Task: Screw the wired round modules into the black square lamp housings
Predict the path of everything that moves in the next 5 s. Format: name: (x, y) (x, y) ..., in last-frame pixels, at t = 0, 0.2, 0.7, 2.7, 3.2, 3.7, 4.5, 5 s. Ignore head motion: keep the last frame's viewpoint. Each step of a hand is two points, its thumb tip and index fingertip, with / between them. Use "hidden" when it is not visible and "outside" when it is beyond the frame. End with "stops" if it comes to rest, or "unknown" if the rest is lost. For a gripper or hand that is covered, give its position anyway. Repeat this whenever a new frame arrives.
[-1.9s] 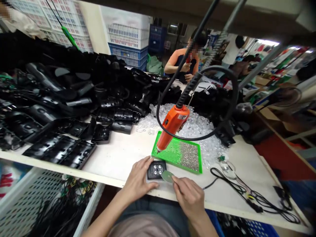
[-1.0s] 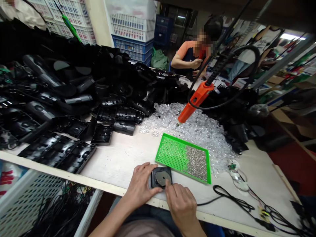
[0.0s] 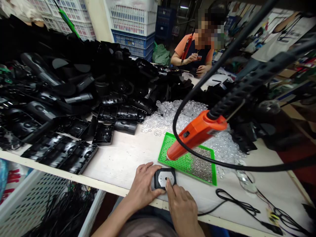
orange electric screwdriver: (197, 133) (197, 133) (197, 133) (194, 96) (217, 138) (192, 140) (221, 150) (204, 163)
left hand: (163, 191)/(161, 168) (162, 184)/(161, 167) (163, 176)/(161, 167) (167, 182)/(168, 171) (166, 179)/(167, 172) (162, 178)/(164, 170) stops
right hand: (175, 191)/(167, 180) (170, 188)/(165, 179) (194, 194)/(188, 187) (173, 108)/(180, 99) (192, 143)/(186, 130) (175, 145)/(168, 137) (203, 160)/(179, 138) (188, 176)/(174, 154)

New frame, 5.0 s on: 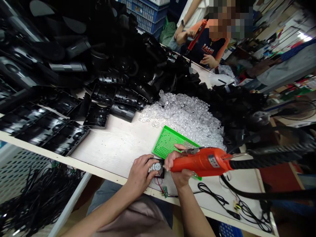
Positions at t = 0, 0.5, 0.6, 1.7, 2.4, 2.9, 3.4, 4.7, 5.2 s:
orange electric screwdriver: (199, 162) (196, 174) (214, 169) (220, 148) (184, 167) (185, 149) (186, 136) (206, 171) (217, 183)
left hand: (156, 169)/(158, 162) (156, 170)/(159, 163) (157, 170)/(159, 164) (157, 171)/(155, 160) (155, 170)/(155, 161) (155, 170)/(156, 161) (157, 172)/(156, 160) (150, 176)/(152, 175) (153, 181)/(149, 160)
right hand: (189, 176)/(174, 151) (187, 178)/(169, 156) (195, 173)/(177, 147) (205, 159)/(184, 128) (166, 177)/(159, 157) unknown

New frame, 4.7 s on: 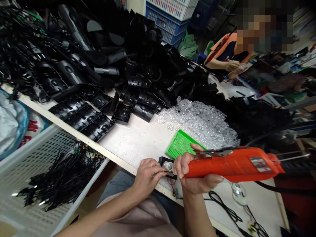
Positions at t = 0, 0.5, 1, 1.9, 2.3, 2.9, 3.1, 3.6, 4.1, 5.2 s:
orange electric screwdriver: (231, 165) (241, 176) (207, 167) (207, 137) (201, 137) (241, 179) (228, 177) (219, 182) (216, 181) (220, 103)
wired round module with green board: (168, 167) (169, 168) (168, 168) (170, 167) (170, 167) (170, 167) (170, 166) (170, 166) (169, 166) (192, 173)
left hand: (166, 172)/(167, 171) (168, 177)/(165, 157) (169, 177)/(168, 158) (168, 175)/(168, 157) (168, 174)/(168, 157) (167, 171)/(168, 157) (168, 171)/(168, 157) (168, 172)/(168, 158) (168, 171)/(168, 159) (181, 181)/(178, 162)
right hand: (225, 180)/(194, 147) (225, 189)/(200, 153) (191, 175)/(181, 153) (198, 140)/(185, 135) (190, 140)/(182, 130) (228, 183)/(208, 150) (216, 182)/(202, 153) (200, 180)/(190, 167) (200, 184)/(187, 167) (195, 172)/(189, 166)

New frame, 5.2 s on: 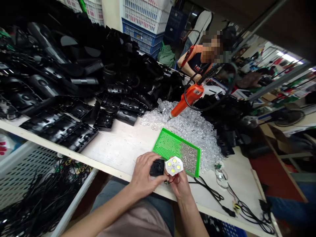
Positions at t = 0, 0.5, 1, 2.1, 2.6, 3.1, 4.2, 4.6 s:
black square housing: (157, 168) (154, 167) (154, 167) (154, 167) (154, 167) (154, 167) (157, 165) (160, 162)
orange electric screwdriver: (187, 101) (187, 101) (187, 101) (187, 101) (187, 101) (187, 101) (187, 101) (200, 134)
wired round module with green board: (174, 166) (173, 183) (136, 168) hidden hidden hidden hidden hidden
clear plastic four-lens piece: hidden hidden hidden hidden hidden (142, 140) (158, 164) (161, 163)
left hand: (164, 175)/(160, 158) (179, 192)/(177, 173) (130, 171)/(145, 167) unknown
right hand: (175, 164)/(171, 161) (188, 187)/(181, 177) (217, 213)/(214, 203) (162, 185)/(156, 184) (142, 129)/(137, 124) (143, 136)/(140, 139) (164, 178)/(161, 169) (180, 141)/(199, 127)

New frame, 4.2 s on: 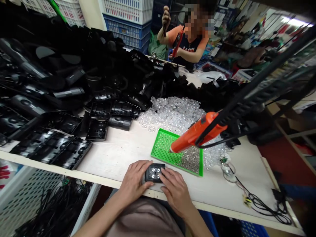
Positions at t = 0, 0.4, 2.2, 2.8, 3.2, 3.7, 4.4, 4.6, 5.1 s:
black square housing: (155, 173) (156, 175) (165, 170) (165, 169) (165, 169) (165, 169) (156, 173) stops
orange electric screwdriver: (197, 132) (197, 134) (183, 109) stops
second wired round module: (228, 172) (228, 172) (234, 168) (290, 164) (239, 190) (177, 183) (159, 174) stops
left hand: (151, 181)/(152, 163) (154, 144)/(154, 136) (183, 180)/(196, 178) (281, 168)/(281, 167) (263, 199)/(284, 198) (188, 187)/(176, 192) (152, 179)/(153, 160) (153, 181)/(152, 161) (153, 181)/(153, 164)
right hand: (165, 185)/(161, 175) (175, 148)/(195, 128) (286, 174)/(278, 172) outside (311, 187)/(290, 179) (173, 202)/(184, 170) (167, 179)/(160, 174) (165, 181)/(159, 173) (167, 184)/(159, 172)

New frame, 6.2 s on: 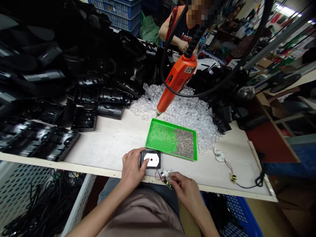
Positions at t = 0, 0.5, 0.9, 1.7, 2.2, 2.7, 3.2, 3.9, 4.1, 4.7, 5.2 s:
left hand: (146, 159)/(146, 150) (146, 159)/(146, 150) (146, 159)/(146, 151) (146, 159)/(147, 151) (147, 160)/(150, 150) (150, 163)/(151, 152) (150, 165)/(150, 154) (148, 166)/(147, 156) (148, 166)/(148, 156) (149, 169)/(150, 156) (150, 169)/(153, 159)
right hand: (170, 180)/(167, 179) (173, 166)/(169, 164) (174, 171)/(170, 170) (157, 174)/(159, 175) (157, 172)/(156, 173) (156, 171)/(154, 176) (159, 170)/(158, 172) (157, 172)/(155, 173) (156, 173)/(155, 175) (161, 172)/(154, 162) (161, 171)/(158, 162)

